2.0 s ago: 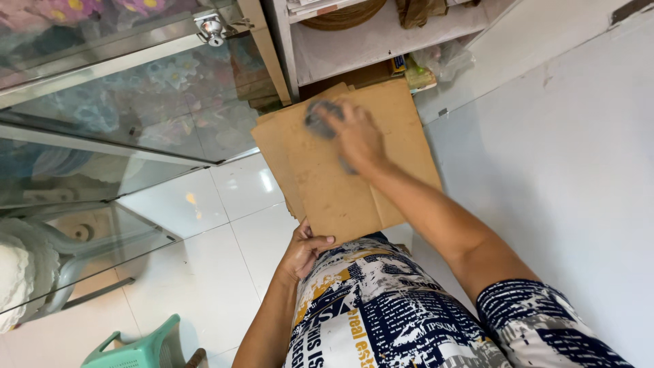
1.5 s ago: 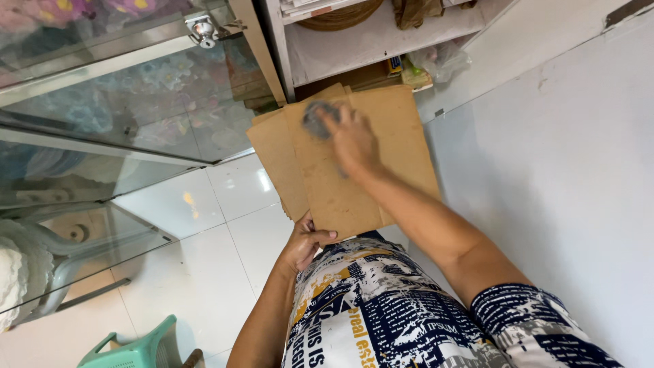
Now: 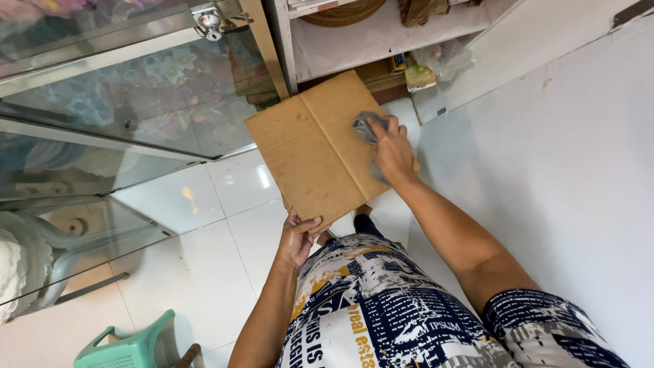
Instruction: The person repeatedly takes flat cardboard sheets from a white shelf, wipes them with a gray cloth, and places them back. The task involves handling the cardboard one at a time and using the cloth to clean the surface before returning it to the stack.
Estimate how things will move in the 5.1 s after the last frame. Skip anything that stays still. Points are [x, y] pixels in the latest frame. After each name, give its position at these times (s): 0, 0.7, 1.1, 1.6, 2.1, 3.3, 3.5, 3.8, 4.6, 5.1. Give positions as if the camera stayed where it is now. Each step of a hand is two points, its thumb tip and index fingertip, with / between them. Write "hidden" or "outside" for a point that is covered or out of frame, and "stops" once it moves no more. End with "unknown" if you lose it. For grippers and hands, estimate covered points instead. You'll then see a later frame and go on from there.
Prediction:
gray cloth: [369, 130] [345, 154] [354, 154] [369, 186] [395, 211] [400, 214] [411, 197] [438, 152] [572, 12] outside
creased, stained cardboard sheet: [329, 151] [332, 144] [329, 147] [310, 152] [312, 164] [336, 129] [352, 96] outside outside hidden
left hand: [322, 219]/[310, 199] [325, 213]/[311, 192] [318, 213]/[307, 194] [303, 215]/[292, 201] [305, 227]/[293, 211] [331, 222]/[331, 203] [339, 203]/[338, 179] [352, 147]/[363, 134] outside outside
right hand: [377, 149]/[368, 122] [362, 174]/[343, 146] [369, 171]/[354, 146] [377, 200]/[366, 175] [390, 183]/[402, 187] [406, 182]/[392, 173] [425, 164]/[412, 147] [471, 113]/[454, 86] outside outside

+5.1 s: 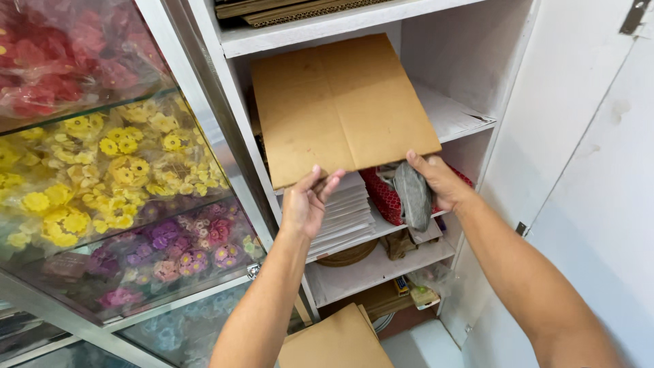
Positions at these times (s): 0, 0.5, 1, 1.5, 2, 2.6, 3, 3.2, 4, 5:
gray cloth: [413, 196] [397, 144] [391, 135] [408, 141] [413, 241] outside outside outside outside [324, 355]
creased, stained cardboard sheet: [339, 107] [321, 95] [316, 93] [292, 120] hidden hidden hidden hidden hidden hidden
plain brown cardboard sheet: [332, 346] [332, 346] [332, 346] [332, 346] [332, 346] [327, 361] [329, 365] [329, 366] [326, 364] [335, 346]
left hand: [317, 170]/[321, 168] [298, 118]/[310, 124] [287, 111]/[303, 125] [290, 121]/[305, 133] [330, 230]/[335, 233] outside outside outside outside outside
right hand: [402, 151]/[399, 153] [372, 100]/[379, 122] [366, 99]/[385, 114] [383, 113]/[393, 121] [393, 217]/[391, 216] [365, 353]/[376, 352] outside outside outside/[379, 363] outside/[325, 344]

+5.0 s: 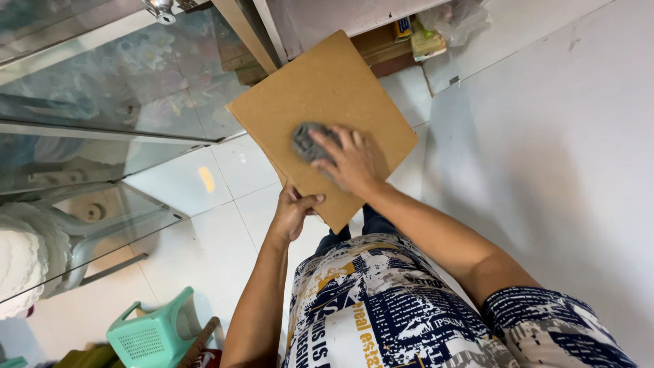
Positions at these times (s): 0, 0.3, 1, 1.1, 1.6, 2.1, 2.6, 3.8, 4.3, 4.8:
gray cloth: [312, 143] [368, 72] [369, 33] [375, 30] [268, 129] [362, 53] [315, 132] [390, 99] [339, 191] [400, 117]
plain brown cardboard sheet: [323, 128] [329, 139] [339, 140] [342, 138] [356, 129] [350, 134] [346, 122] [325, 126] [331, 119] [317, 122]
left hand: [323, 198]/[312, 178] [325, 214]/[316, 192] [326, 213]/[321, 187] [328, 213]/[322, 188] [331, 204]/[323, 179] [325, 210]/[317, 183] [324, 200]/[316, 178] [314, 196]/[302, 170] [316, 186]/[306, 165] [307, 193]/[296, 168]
right hand: [315, 159]/[313, 130] [358, 86]/[376, 57] [357, 51]/[375, 18] [363, 47]/[379, 14] [292, 143]/[269, 122] [358, 75]/[354, 42] [335, 148]/[313, 131] [390, 116]/[386, 94] [357, 199]/[337, 192] [397, 134]/[395, 114]

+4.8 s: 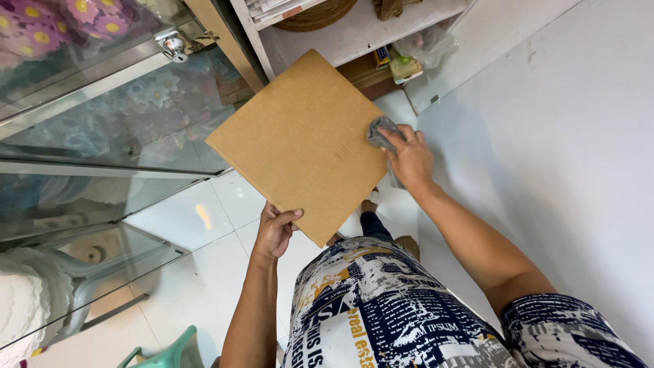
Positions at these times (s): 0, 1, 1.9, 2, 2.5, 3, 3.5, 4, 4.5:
gray cloth: [383, 135] [323, 103] [363, 170] [390, 161] [400, 210] [423, 205] [459, 135] [568, 42] outside
plain brown cardboard sheet: [307, 145] [357, 160] [325, 157] [315, 155] [315, 153] [338, 107] outside hidden hidden
left hand: [302, 212]/[290, 189] [331, 224]/[325, 197] [304, 219]/[296, 196] [300, 221]/[291, 197] [301, 226]/[291, 203] [326, 266]/[328, 226] [375, 150]/[394, 132] outside outside
right hand: [382, 151]/[378, 132] [328, 126]/[320, 102] [374, 184]/[357, 169] [393, 173]/[388, 156] [388, 174]/[388, 178] [423, 166]/[413, 152] [500, 58]/[484, 34] outside outside

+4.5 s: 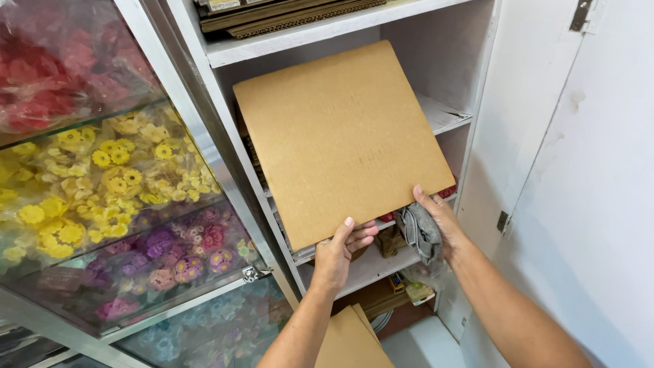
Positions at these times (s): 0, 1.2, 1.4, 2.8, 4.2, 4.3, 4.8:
gray cloth: [421, 233] [379, 125] [376, 121] [427, 210] outside outside [360, 358]
plain brown cardboard sheet: [342, 143] [309, 83] [310, 91] hidden hidden hidden hidden
plain brown cardboard sheet: [345, 344] [345, 344] [345, 344] [345, 344] [324, 362] [324, 359] [325, 345]
left hand: [352, 219]/[365, 218] [296, 106]/[303, 114] [291, 102]/[305, 119] [321, 248]/[327, 257] outside outside outside
right hand: [412, 183]/[408, 195] [363, 91]/[363, 104] [356, 86]/[360, 105] [418, 202]/[421, 205] [371, 367]/outside [370, 366]/outside [355, 360]/[358, 348]

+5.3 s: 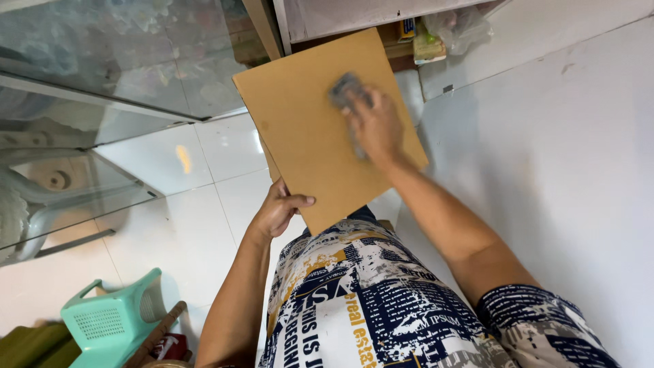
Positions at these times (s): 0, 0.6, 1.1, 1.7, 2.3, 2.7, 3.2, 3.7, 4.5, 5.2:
gray cloth: [348, 99] [284, 126] [380, 34] [324, 50] [312, 110] [323, 107] [328, 133] [377, 112] [405, 160] [387, 182]
plain brown cardboard sheet: [329, 128] [337, 127] [336, 137] [342, 133] [344, 127] [335, 121] [327, 112] [312, 109] [290, 104] [310, 110]
left hand: [318, 201]/[312, 174] [315, 204]/[300, 189] [315, 214]/[316, 187] [321, 211]/[319, 182] [322, 201]/[317, 174] [314, 200]/[308, 173] [308, 190]/[303, 161] [300, 187]/[293, 159] [280, 186]/[271, 159] [287, 185]/[281, 159]
right hand: [346, 111]/[347, 92] [301, 149]/[278, 123] [374, 46]/[382, 18] [323, 69]/[321, 42] [317, 139]/[308, 112] [332, 135]/[321, 109] [331, 157]/[323, 134] [375, 127]/[376, 106] [409, 146]/[419, 136] [385, 133]/[385, 140]

